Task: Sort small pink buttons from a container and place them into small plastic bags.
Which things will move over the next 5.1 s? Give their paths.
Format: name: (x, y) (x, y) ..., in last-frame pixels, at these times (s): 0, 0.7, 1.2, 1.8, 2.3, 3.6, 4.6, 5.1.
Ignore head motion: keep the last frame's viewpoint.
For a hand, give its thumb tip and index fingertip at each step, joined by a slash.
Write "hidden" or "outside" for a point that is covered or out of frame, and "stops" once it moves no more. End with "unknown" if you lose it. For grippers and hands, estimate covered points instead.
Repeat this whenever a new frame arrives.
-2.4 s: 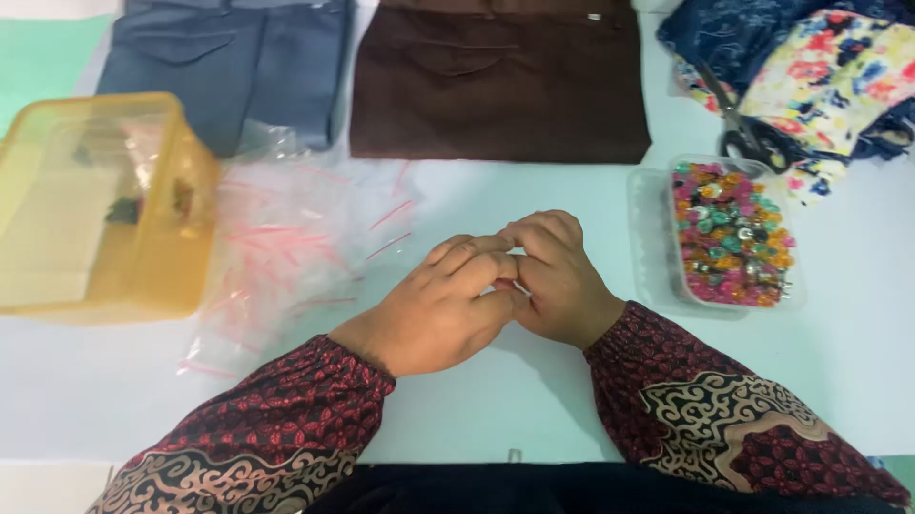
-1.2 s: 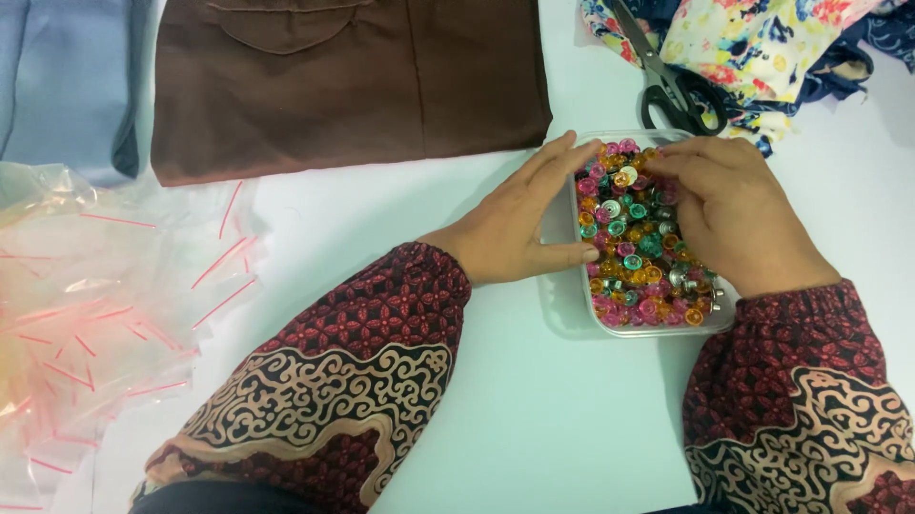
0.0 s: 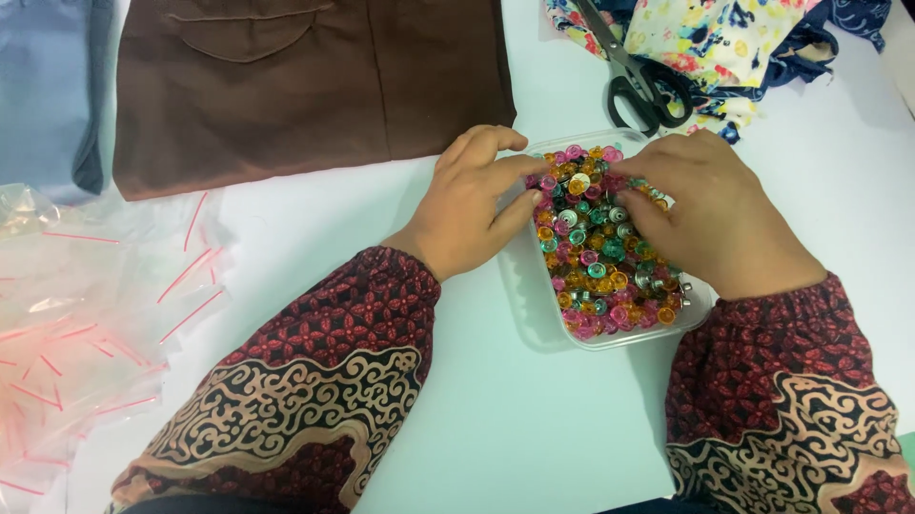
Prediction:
small pink button: hidden hidden hidden hidden (333, 340) (283, 364) (342, 340) hidden
left hand: (534, 192)/(546, 167) (533, 197)/(549, 174) (442, 274)/(457, 254) (333, 355)/(343, 321) (334, 345)/(338, 316) (309, 376)/(315, 334) (326, 334)/(328, 319) (523, 260)/(526, 258)
right hand: (629, 194)/(612, 167) (625, 184)/(598, 181) (455, 284)/(431, 292) (343, 344)/(327, 343) (478, 221)/(468, 207) (323, 358)/(299, 358) (389, 321)/(372, 323) (584, 251)/(568, 233)

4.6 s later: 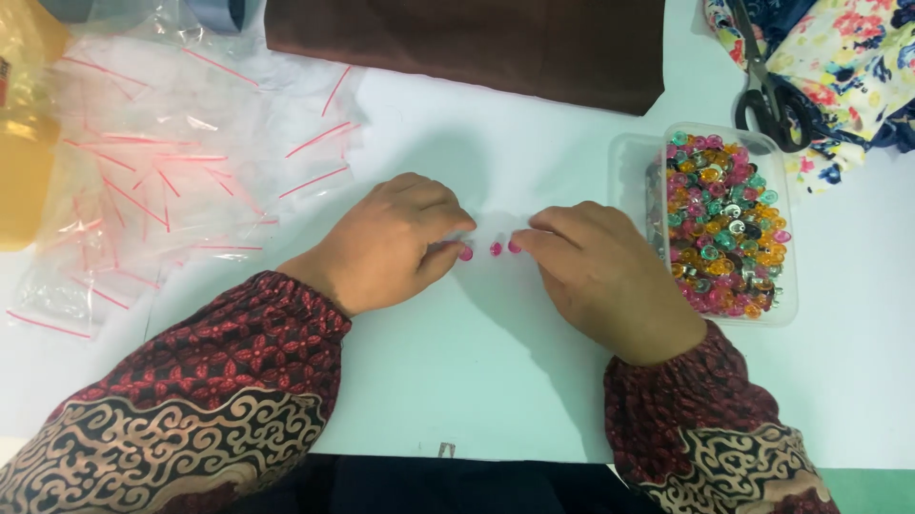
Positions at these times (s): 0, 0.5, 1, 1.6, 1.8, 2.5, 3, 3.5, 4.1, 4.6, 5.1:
small pink button: hidden hidden hidden hidden hidden (548, 195) (464, 227) (460, 237) stops
small pink button: hidden hidden hidden hidden hidden (626, 221) hidden hidden hidden (520, 248) (520, 248)
left hand: (457, 243)/(462, 229) (724, 217)/(718, 217) (680, 231)/(672, 236) (663, 224)/(674, 228) (668, 218)/(674, 227) (543, 200)/(535, 188) (461, 227)/(453, 227) (457, 225)/(467, 216) (641, 291)/(645, 279) (724, 281)/(704, 285) (710, 281)/(698, 273)
right hand: (536, 246)/(521, 242) (736, 234)/(720, 215) (708, 251)/(713, 243) (702, 239)/(718, 239) (710, 234)/(724, 239) (628, 222)/(620, 233) (527, 247)/(509, 239) (514, 256)/(496, 246) (756, 278)/(751, 270) (731, 300)/(733, 301) (739, 280)/(756, 298)

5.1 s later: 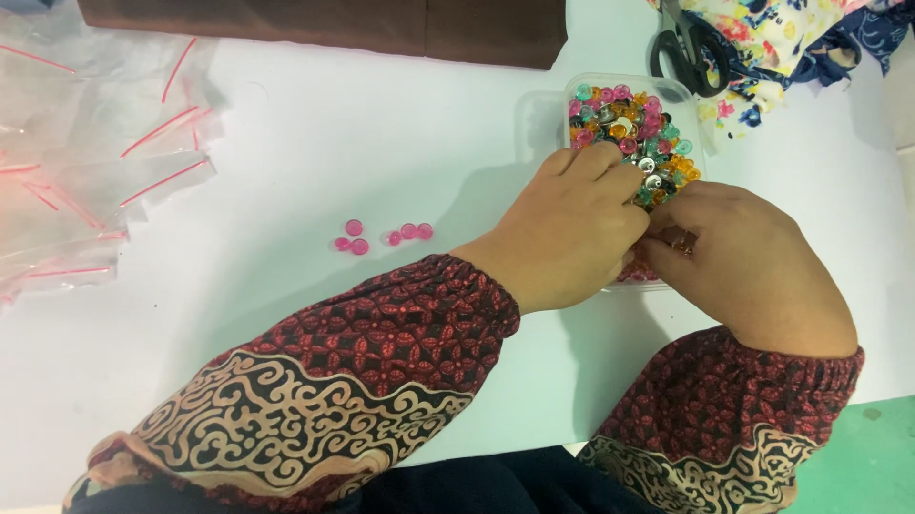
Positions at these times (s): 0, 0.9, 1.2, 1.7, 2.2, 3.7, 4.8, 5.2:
small pink button: hidden (378, 213) (298, 205) (323, 223) (325, 228) stops
small pink button: hidden (537, 245) (360, 235) (400, 211) stops
small pink button: hidden hidden hidden hidden hidden hidden (647, 187) (334, 194)
small pink button: hidden hidden hidden hidden hidden (702, 186) (706, 131) (421, 231)
left hand: (625, 245)/(612, 238) (371, 212)/(352, 216) (291, 215)/(281, 210) (307, 223)/(312, 224) (291, 228)/(320, 224) (595, 190)/(594, 185) (614, 187)/(623, 199) (330, 197)/(331, 194)
right hand: (656, 240)/(674, 257) (537, 241)/(534, 246) (355, 239)/(348, 231) (406, 209)/(385, 200) (417, 198)/(387, 186) (723, 193)/(708, 178) (713, 135)/(720, 127) (428, 237)/(424, 216)

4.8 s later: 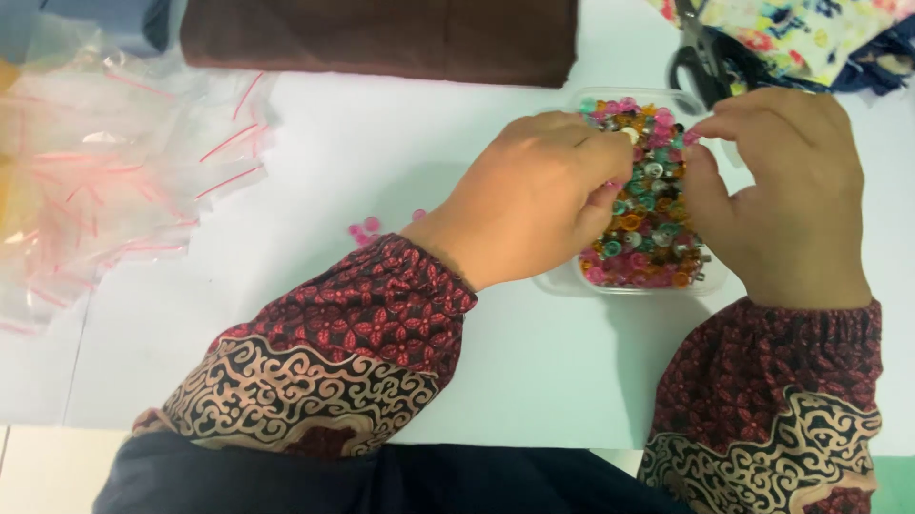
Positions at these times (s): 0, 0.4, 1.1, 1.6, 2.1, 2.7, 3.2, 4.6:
small pink button: (616, 184) (373, 183) (356, 193) (339, 204) (351, 213) (356, 226) (354, 225) (346, 228)
small pink button: (691, 137) (414, 207) (431, 203) (437, 226) stops
left hand: (588, 184)/(592, 194) (350, 191)/(348, 186) (329, 194)/(337, 195) (324, 202)/(337, 205) (326, 203)/(344, 209) (323, 211)/(350, 221) (321, 206)/(348, 225) (592, 273)/(593, 251)
right hand: (698, 141)/(702, 132) (404, 213)/(402, 196) (423, 209)/(419, 197) (442, 206)/(431, 193) (450, 210)/(435, 197) (454, 221)/(433, 204) (460, 228)/(441, 224) (616, 209)/(617, 206)

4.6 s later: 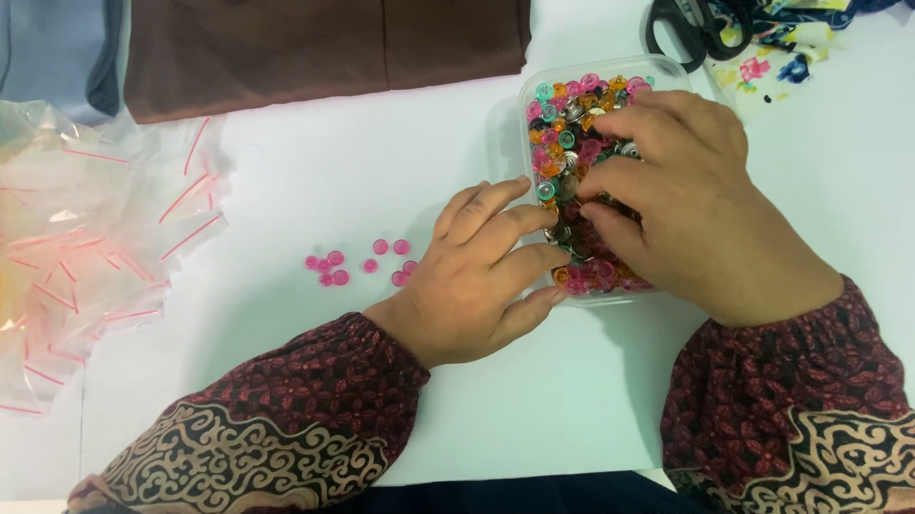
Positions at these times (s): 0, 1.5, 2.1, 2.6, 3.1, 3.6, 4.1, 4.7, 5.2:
small clear zip bag: hidden hidden hidden hidden (118, 171) (180, 159) (123, 195) (244, 287) (245, 297)
left hand: (564, 284)/(562, 258) (538, 324)/(558, 318) (186, 291)/(187, 265) (303, 288)/(291, 259) (195, 215)/(195, 204) (174, 187)/(187, 178) (108, 188)/(106, 194) (213, 282)/(230, 267) (218, 294)/(241, 279)
right hand: (588, 202)/(589, 198) (620, 179)/(634, 153) (312, 258)/(305, 242) (366, 182)/(362, 150) (366, 180)/(357, 168) (362, 182)/(351, 183) (339, 195)/(325, 198) (320, 264)/(310, 262) (312, 270)/(307, 263)

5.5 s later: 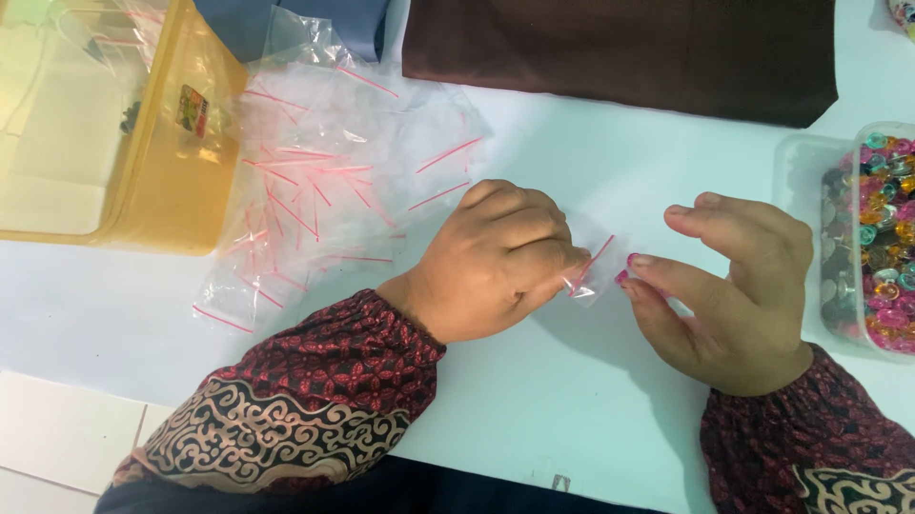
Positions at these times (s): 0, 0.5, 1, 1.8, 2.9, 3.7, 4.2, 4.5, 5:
small clear zip bag: (589, 268) (586, 271) (600, 287) (616, 250) (601, 268) (583, 253) (557, 275) (560, 277) (575, 295)
left hand: (582, 257)/(580, 261) (579, 258)/(581, 263) (589, 282)/(593, 269) (561, 238)/(580, 226) (614, 315)/(617, 201) (594, 285)/(589, 211) (573, 342)/(581, 224) (584, 335)/(594, 228) (593, 353)/(610, 257)
right hand: (640, 271)/(640, 269) (624, 305)/(611, 285) (595, 286)/(613, 287) (637, 283)/(646, 282) (607, 293)/(601, 269) (631, 288)/(614, 241) (660, 279)/(619, 259) (635, 281)/(618, 269) (678, 250)/(681, 254)

